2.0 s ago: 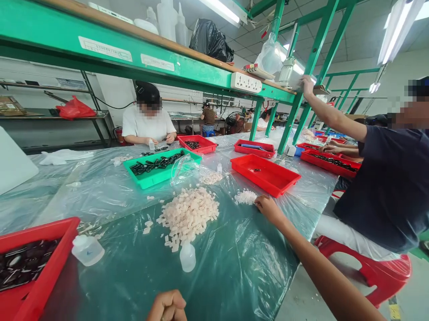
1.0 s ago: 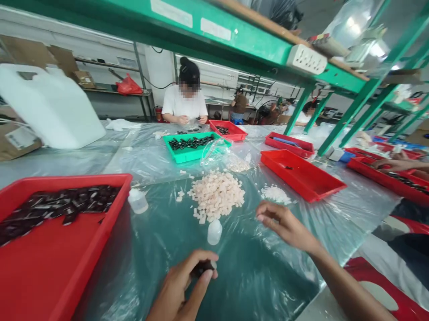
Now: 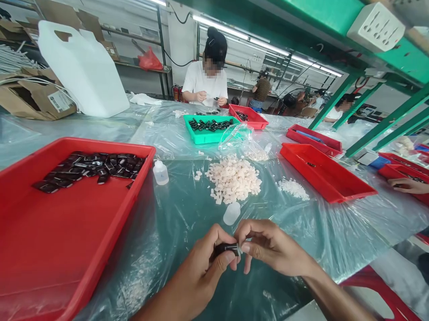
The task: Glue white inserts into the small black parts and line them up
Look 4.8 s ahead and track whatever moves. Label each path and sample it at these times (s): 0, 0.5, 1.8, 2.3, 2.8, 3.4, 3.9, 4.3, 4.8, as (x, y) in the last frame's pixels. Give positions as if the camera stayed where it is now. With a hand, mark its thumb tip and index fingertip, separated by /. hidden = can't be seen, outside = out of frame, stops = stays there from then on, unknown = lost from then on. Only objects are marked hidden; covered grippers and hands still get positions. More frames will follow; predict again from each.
small translucent glue bottle: (232, 213) (232, 213) (232, 213) (232, 213) (232, 213) (230, 218) (234, 195) (241, 201) (240, 208)
small black plastic part: (227, 250) (228, 250) (221, 251) (277, 192) (306, 161) stops
right hand: (240, 251)/(240, 251) (238, 246)/(241, 249) (238, 256)/(240, 248) (312, 181)/(308, 182) (280, 208)/(275, 199) (230, 227)/(227, 211) (235, 199)/(231, 183) (242, 207)/(239, 193) (243, 213)/(235, 196)

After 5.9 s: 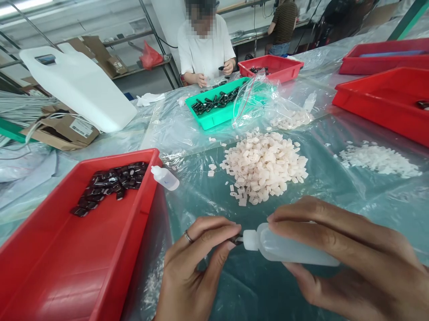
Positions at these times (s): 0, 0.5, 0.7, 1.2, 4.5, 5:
small translucent glue bottle: (290, 245) (295, 251) (295, 253) (318, 234) hidden (254, 228)
small black plastic part: (236, 239) (238, 238) (238, 239) (221, 236) (235, 248) (250, 277)
left hand: (228, 240)/(244, 232) (230, 241)/(244, 232) (230, 242)/(245, 234) (226, 232)/(235, 228) (244, 246)/(245, 246) unknown
right hand: (298, 255)/(277, 234) (304, 264)/(279, 236) (307, 266)/(280, 239) (309, 239)/(295, 214) unknown

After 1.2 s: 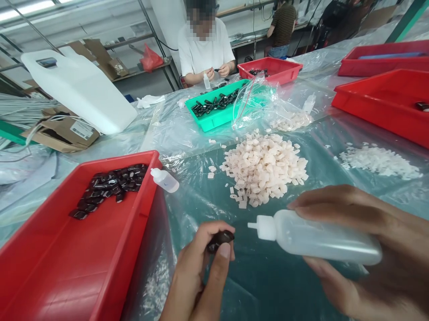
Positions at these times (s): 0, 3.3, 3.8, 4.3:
small translucent glue bottle: (318, 238) hidden (255, 231) (253, 235)
small black plastic part: (221, 240) (235, 253) (250, 283) outside
left hand: (225, 235)/(235, 232) (244, 250)/(245, 250) unknown

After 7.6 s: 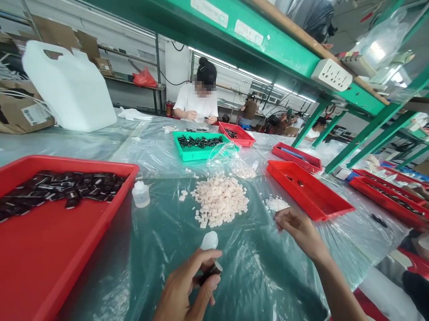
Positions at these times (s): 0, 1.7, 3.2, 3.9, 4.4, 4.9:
small translucent glue bottle: (209, 243) (209, 243) (209, 243) (209, 243) (209, 243) (209, 222)
small black plastic part: (210, 272) (203, 282) (307, 181) hidden hidden hidden
small white insert: (276, 217) (217, 271) hidden hidden hidden hidden
left hand: (218, 270)/(223, 259) (215, 278)/(211, 288) (214, 276)/(219, 311) (132, 194)/(128, 188) (121, 184)/(117, 175) (190, 242)/(188, 247)
right hand: (274, 217)/(275, 219) (221, 274)/(217, 275) (267, 233)/(263, 232) (233, 247)/(229, 239) (231, 248)/(225, 240) (208, 235)/(205, 224)

